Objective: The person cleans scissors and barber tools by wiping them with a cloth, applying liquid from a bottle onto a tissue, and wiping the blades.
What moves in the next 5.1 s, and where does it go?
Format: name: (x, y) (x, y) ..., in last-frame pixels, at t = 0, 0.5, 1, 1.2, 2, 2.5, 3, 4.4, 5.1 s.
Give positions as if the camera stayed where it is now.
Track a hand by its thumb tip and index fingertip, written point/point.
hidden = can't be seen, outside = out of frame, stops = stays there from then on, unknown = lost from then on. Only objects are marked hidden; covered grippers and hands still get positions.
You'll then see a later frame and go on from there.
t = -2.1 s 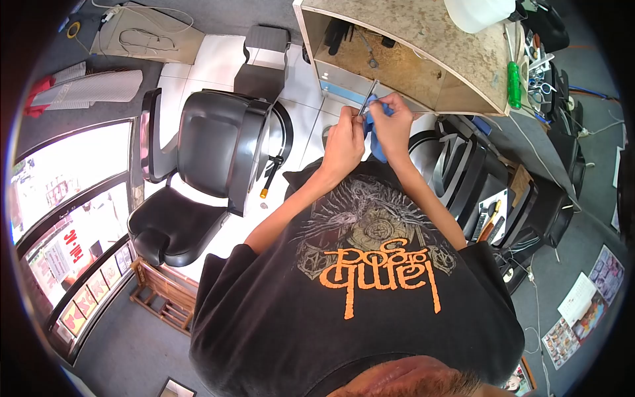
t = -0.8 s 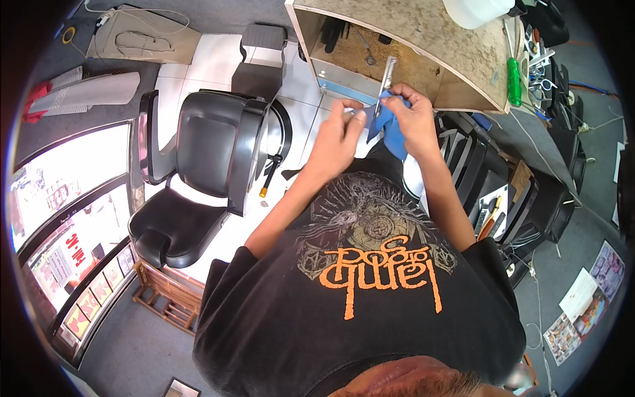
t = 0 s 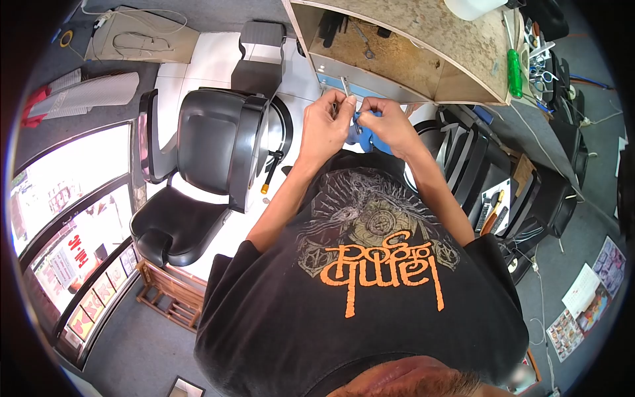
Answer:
metal straight razor: (350, 101) (349, 102) (336, 90) (341, 100) (360, 125) (360, 114) (351, 93) (337, 103) (340, 106)
blue cloth: (367, 137) (363, 141) (377, 131) (376, 134) (381, 133) (380, 125) (386, 116) (349, 122) (352, 124)
small thin metal tool: (365, 45) (365, 45) (365, 45) (365, 45) (365, 45) (365, 45) (365, 45) (371, 53) (379, 91)
left hand: (353, 100)/(348, 112) (349, 98)/(344, 109) (338, 90)/(333, 93) (346, 104)/(345, 98) (353, 123)/(357, 113) (353, 118)/(353, 134) (345, 104)/(354, 116) (332, 114)/(331, 126) (336, 120)/(330, 128)
right hand: (356, 118)/(359, 123) (358, 125)/(361, 128) (373, 105)/(368, 107) (374, 103)/(367, 107) (373, 100)/(369, 108) (372, 96)/(369, 102) (387, 88)/(383, 87) (375, 64)/(384, 49) (383, 104)/(382, 104)

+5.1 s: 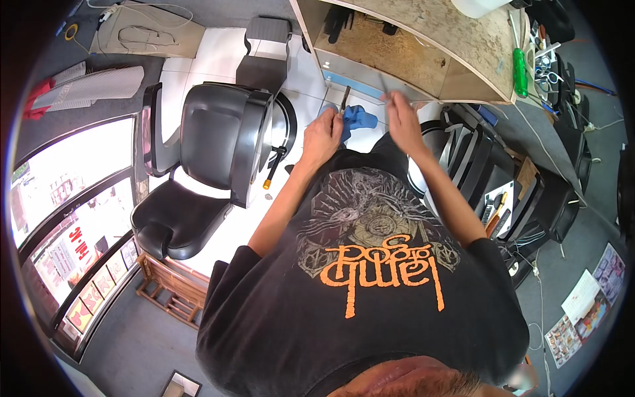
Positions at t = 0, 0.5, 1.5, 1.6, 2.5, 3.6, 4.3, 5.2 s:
small thin metal tool: (384, 87) (357, 119) stops
right hand: (388, 101)/(387, 101) (363, 124)/(371, 133) stops

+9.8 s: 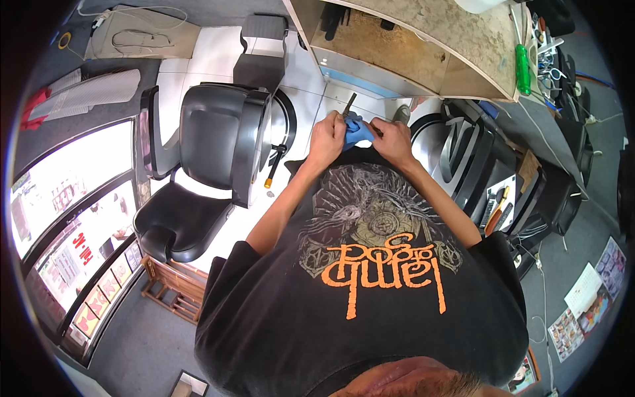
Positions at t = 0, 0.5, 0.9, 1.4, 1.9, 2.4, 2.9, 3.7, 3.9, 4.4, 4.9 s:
small thin metal tool: (362, 120) (361, 116) (359, 114) (362, 108) (357, 113) (357, 109) (359, 107) (360, 111) stops
right hand: (364, 123)/(374, 131) (365, 122)/(377, 130) (364, 120)/(379, 128) (367, 114)/(381, 123) (364, 115)/(380, 125) (363, 115)/(378, 124) (366, 112)/(375, 118) (370, 114)/(369, 116) stops

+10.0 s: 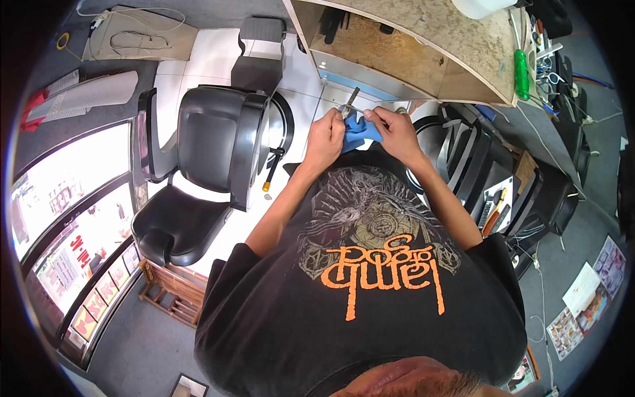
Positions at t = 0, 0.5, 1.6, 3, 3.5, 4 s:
small thin metal tool: (360, 111) (360, 112) (369, 101) stops
right hand: (366, 114)/(374, 123) (368, 114)/(375, 124) (376, 106)/(380, 117) stops

